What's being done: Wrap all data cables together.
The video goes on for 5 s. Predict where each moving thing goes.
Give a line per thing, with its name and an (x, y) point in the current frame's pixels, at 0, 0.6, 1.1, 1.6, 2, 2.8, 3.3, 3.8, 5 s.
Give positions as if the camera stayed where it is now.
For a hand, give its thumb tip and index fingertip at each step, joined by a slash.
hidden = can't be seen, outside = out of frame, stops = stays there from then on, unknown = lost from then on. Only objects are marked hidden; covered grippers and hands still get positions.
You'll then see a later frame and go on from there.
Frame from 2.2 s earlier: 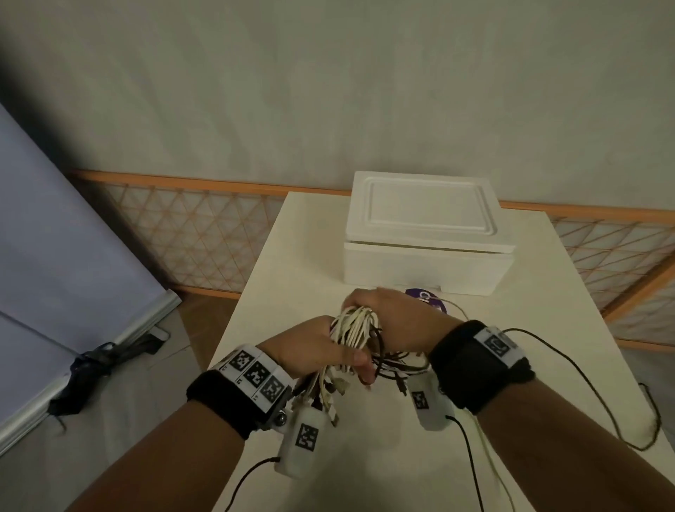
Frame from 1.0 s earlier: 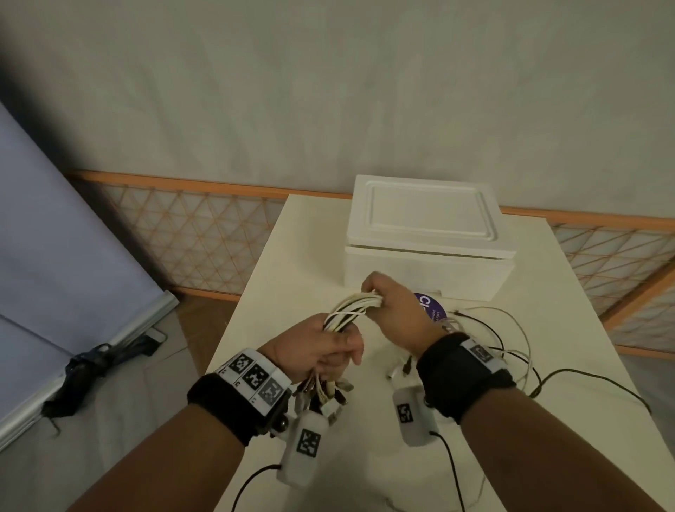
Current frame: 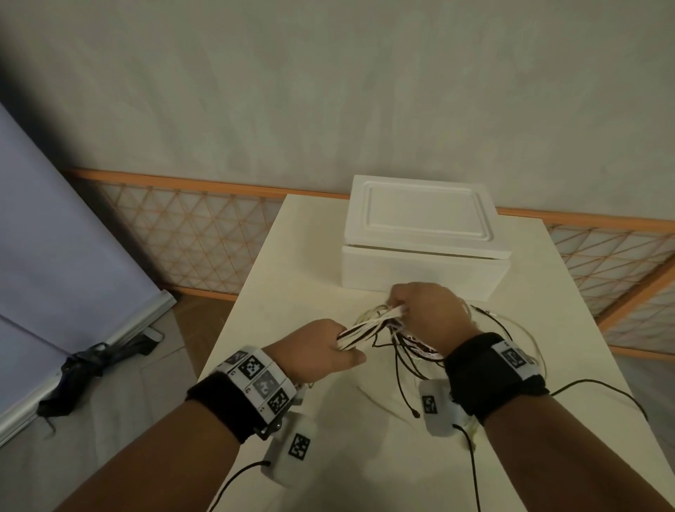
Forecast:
bundle of black and white data cables: (374, 327) (363, 336) (352, 307) (350, 319) (336, 317) (358, 326) (350, 339) (369, 330) (341, 320)
left hand: (363, 351)/(343, 360) (337, 331)/(310, 337) (376, 352)/(350, 364) (370, 320)/(391, 275) (349, 317)/(360, 273) (375, 367)/(374, 363) (381, 375)/(394, 368) (399, 365)/(419, 349) (365, 307)/(372, 263)
right hand: (397, 308)/(391, 311) (411, 319)/(398, 272) (364, 293)/(358, 290) (337, 343)/(334, 339) (370, 338)/(365, 335) (365, 327)/(350, 315) (343, 322)/(338, 316) (352, 264)/(358, 307) (355, 334)/(333, 306)

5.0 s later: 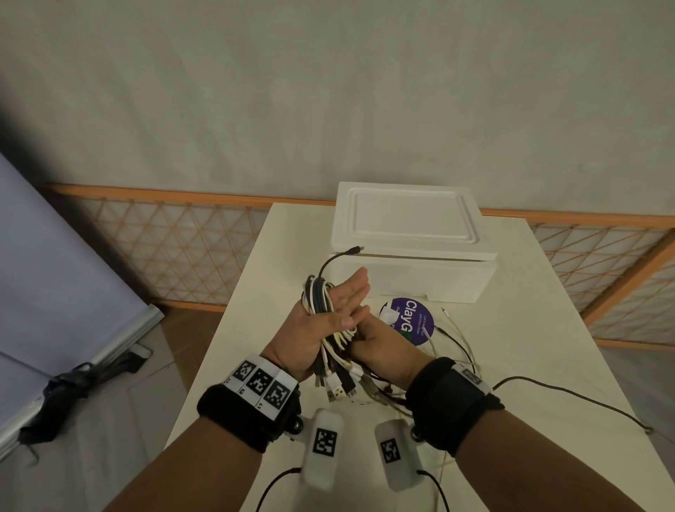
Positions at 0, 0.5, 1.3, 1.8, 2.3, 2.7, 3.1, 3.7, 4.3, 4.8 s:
bundle of black and white data cables: (329, 333) (337, 332) (338, 328) (336, 326) (337, 341) (340, 346) (336, 345) (354, 348) (336, 333) (339, 332)
left hand: (352, 319)/(358, 273) (368, 343)/(387, 302) (357, 338)/(368, 307) (356, 334)/(357, 324) (375, 357)/(360, 355) (356, 408)/(354, 372) (351, 367)/(353, 367) (380, 377)/(384, 375) (355, 332)/(365, 331) (353, 337)/(386, 309)

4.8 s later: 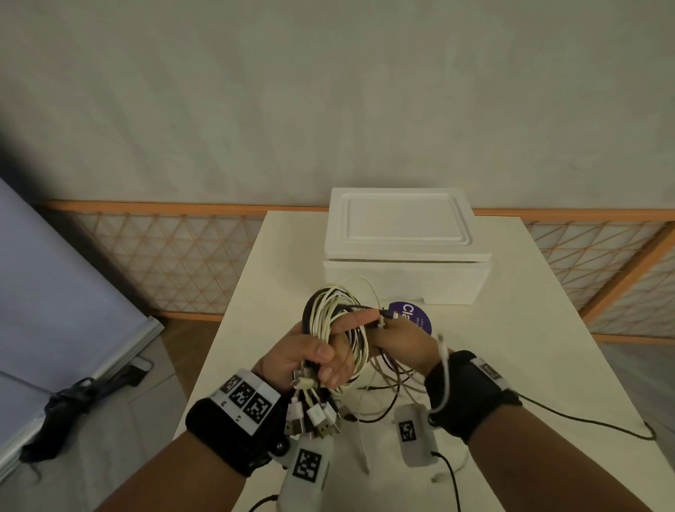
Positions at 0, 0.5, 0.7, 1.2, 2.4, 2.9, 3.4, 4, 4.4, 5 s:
bundle of black and white data cables: (332, 340) (326, 338) (313, 339) (328, 344) (325, 344) (327, 340) (319, 343) (320, 337) (300, 344) (347, 347)
left hand: (344, 346)/(378, 315) (336, 330)/(370, 295) (323, 334)/(359, 300) (334, 345)/(363, 321) (335, 355)/(346, 345) (340, 331)/(357, 322) (340, 340)/(348, 297) (346, 350)/(342, 294) (336, 352)/(314, 363) (363, 376)/(368, 369)
right hand: (356, 338)/(353, 336) (333, 367)/(316, 346) (341, 363)/(335, 346) (361, 277)/(338, 278) (326, 329)/(312, 297) unknown

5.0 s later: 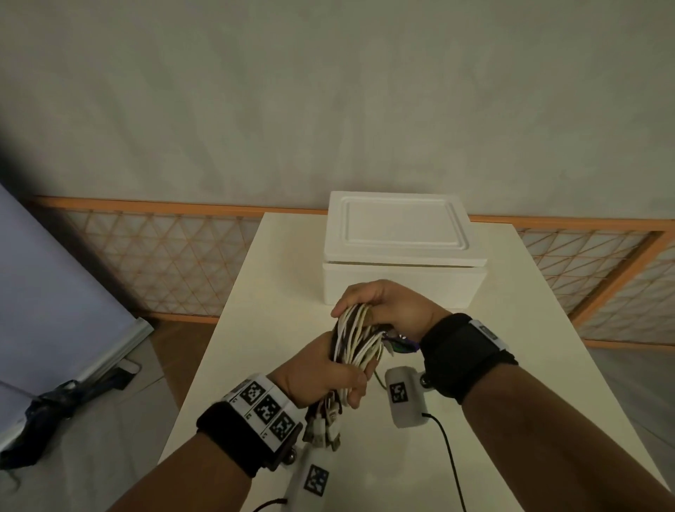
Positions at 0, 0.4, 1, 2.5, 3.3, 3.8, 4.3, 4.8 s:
bundle of black and white data cables: (351, 348) (355, 335) (345, 341) (359, 354) (331, 336) (332, 338) (343, 333) (367, 348)
left hand: (367, 378)/(371, 371) (371, 335)/(372, 336) (362, 323)/(366, 306) (378, 371)/(382, 363) (348, 322)/(355, 303) (342, 317)/(338, 291) (379, 349)/(369, 306) (387, 381)/(388, 355)
right hand: (357, 322)/(330, 313) (373, 292)/(346, 308) (379, 367)/(367, 357) (375, 324)/(353, 312) (374, 378)/(367, 375) (366, 355)/(362, 357) (362, 337)/(369, 336) (360, 347)/(330, 283)

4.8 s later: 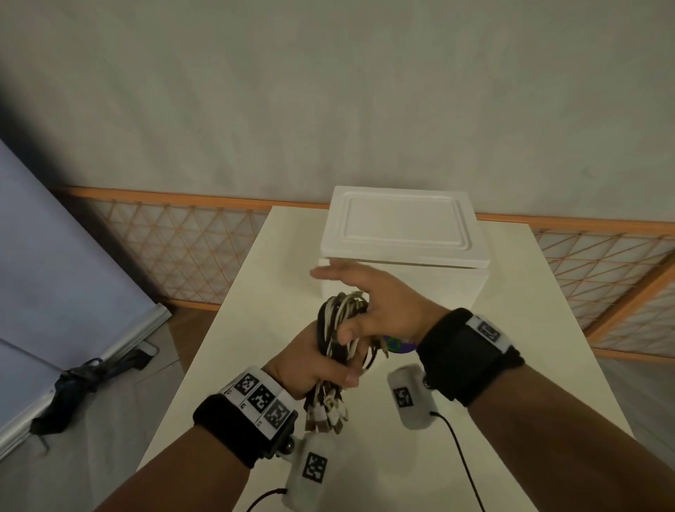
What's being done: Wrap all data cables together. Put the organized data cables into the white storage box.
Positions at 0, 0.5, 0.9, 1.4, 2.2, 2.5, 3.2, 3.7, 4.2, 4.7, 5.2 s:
bundle of black and white data cables: (340, 346) (344, 353) (350, 349) (342, 346) (343, 338) (339, 338) (341, 341) (348, 368) (337, 330) (334, 326) (300, 344)
left hand: (359, 381)/(361, 354) (361, 358)/(372, 347) (343, 337)/(356, 335) (345, 342)/(355, 336) (344, 327)/(342, 337) (341, 336)/(331, 341) (331, 338)/(332, 333) (348, 343)/(356, 337) (332, 317)/(336, 311) (326, 309)/(332, 318) (290, 332)/(293, 342)
right hand: (327, 344)/(309, 279) (326, 318)/(329, 320) (331, 299)/(366, 315) (344, 285)/(347, 318) (347, 282)/(339, 314) (330, 320)/(335, 322) (361, 265)/(367, 243) (324, 299)/(343, 326) (346, 276)/(341, 298) (333, 271)/(329, 294) (401, 256)/(395, 280)

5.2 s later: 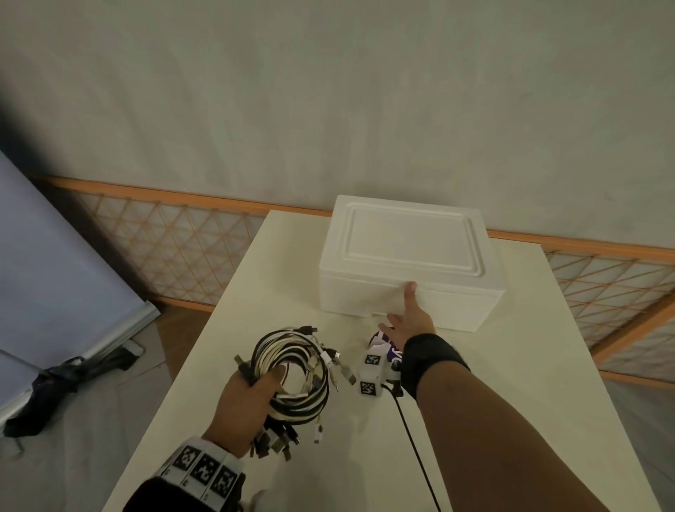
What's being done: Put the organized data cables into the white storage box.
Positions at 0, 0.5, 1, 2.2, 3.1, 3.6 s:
bundle of black and white data cables: (291, 382) (288, 362) (352, 329) (361, 328) (356, 327) (353, 331)
white storage box drawer: (408, 302) (421, 382) (414, 366) stops
left hand: (280, 367)/(283, 379) (278, 346)/(280, 358) (349, 308)/(348, 301) (334, 355)/(332, 329) (338, 359)/(328, 371) (340, 358)/(326, 377)
right hand: (406, 281)/(398, 305) (395, 395)/(385, 405) (348, 331)/(349, 269) (354, 312)/(352, 305) (361, 335)/(350, 278) (359, 351)/(337, 308)

